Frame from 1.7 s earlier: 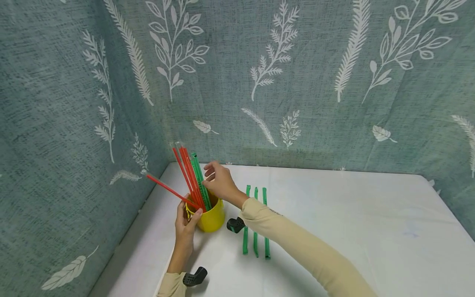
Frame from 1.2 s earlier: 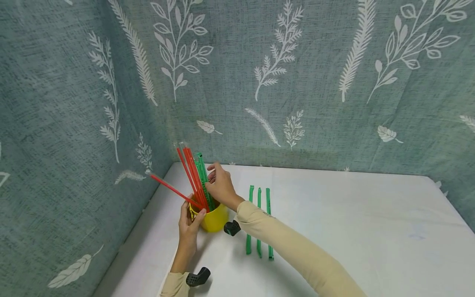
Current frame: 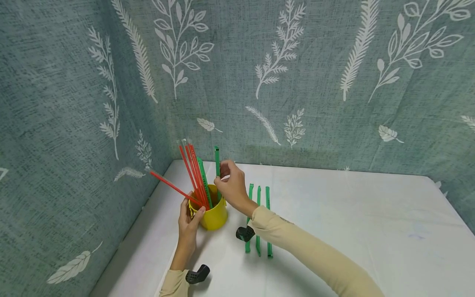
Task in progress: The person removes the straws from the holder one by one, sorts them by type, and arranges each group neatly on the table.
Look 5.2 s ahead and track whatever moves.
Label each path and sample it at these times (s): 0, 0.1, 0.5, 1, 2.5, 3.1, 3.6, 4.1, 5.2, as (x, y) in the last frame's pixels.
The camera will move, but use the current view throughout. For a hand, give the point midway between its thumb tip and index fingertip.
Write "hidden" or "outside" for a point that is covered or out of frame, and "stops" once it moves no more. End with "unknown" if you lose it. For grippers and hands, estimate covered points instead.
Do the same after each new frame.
green wrapped straw: (218, 176) (219, 177) (223, 175) (225, 171) (261, 172) (272, 184) (276, 197) (278, 204) (277, 218)
right hand: (212, 172) (212, 172) (216, 169) (221, 162) (258, 161) (267, 171) (271, 179) (272, 187) (270, 200)

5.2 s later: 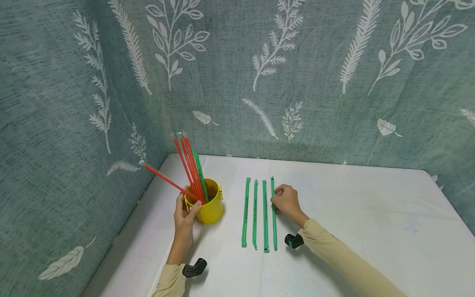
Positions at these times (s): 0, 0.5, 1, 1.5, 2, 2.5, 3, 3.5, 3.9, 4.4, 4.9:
green wrapped straw: (202, 177) (202, 177) (202, 177) (202, 177) (202, 177) (202, 177) (202, 177) (202, 177) (199, 177) (211, 176) (217, 174)
right hand: (266, 195) (267, 195) (260, 188) (249, 181) (235, 177) (223, 173) (210, 171) (197, 170) (193, 172) (200, 171) (207, 167)

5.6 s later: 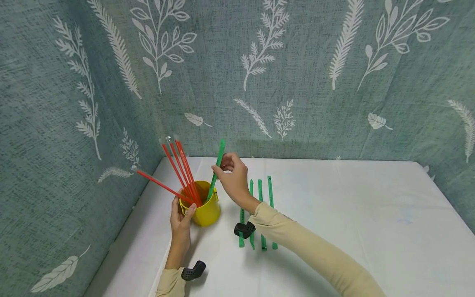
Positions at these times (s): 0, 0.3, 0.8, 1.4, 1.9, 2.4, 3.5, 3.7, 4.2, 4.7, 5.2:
green wrapped straw: (216, 172) (219, 168) (234, 161) (253, 167) (265, 175) (273, 183) (284, 208) stops
right hand: (210, 163) (215, 158) (230, 151) (249, 154) (259, 160) (266, 169) (273, 191) (272, 192) (274, 190) (263, 182) (242, 175)

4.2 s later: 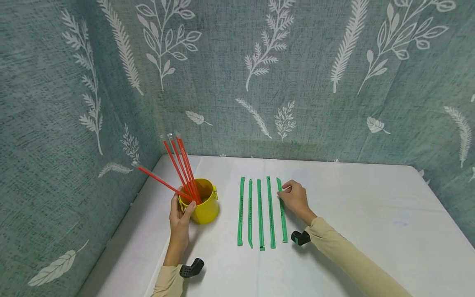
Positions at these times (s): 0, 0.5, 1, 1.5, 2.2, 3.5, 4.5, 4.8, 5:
red straw in clear wrapper: hidden hidden hidden hidden hidden (188, 169) (222, 144) (240, 142) (251, 144)
right hand: (274, 190) (263, 182) (243, 174) (220, 173) (193, 166) (183, 170) (217, 139) (235, 137) (246, 138)

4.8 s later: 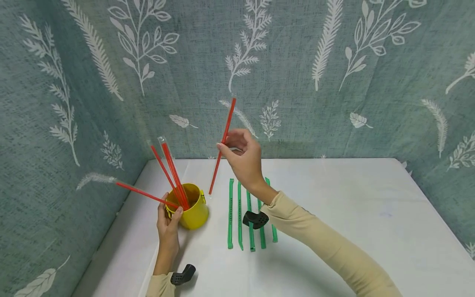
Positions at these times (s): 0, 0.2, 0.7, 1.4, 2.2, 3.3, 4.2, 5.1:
red straw in clear wrapper: (222, 146) (234, 147) (251, 153) (267, 174) (278, 192) (282, 209) stops
right hand: (216, 141) (228, 142) (243, 145) (259, 159) (269, 175) (273, 193) (268, 187) (241, 173)

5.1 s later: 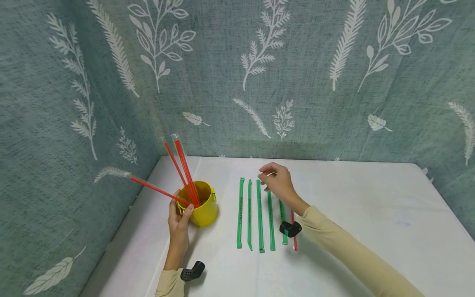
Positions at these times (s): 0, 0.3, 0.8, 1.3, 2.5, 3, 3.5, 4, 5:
red straw in clear wrapper: hidden hidden hidden hidden (187, 171) (187, 172) (192, 172) (198, 171) (212, 160)
right hand: (253, 173) (240, 167) (222, 165) (207, 165) (181, 169) (182, 172) (184, 174) (191, 172) (205, 156)

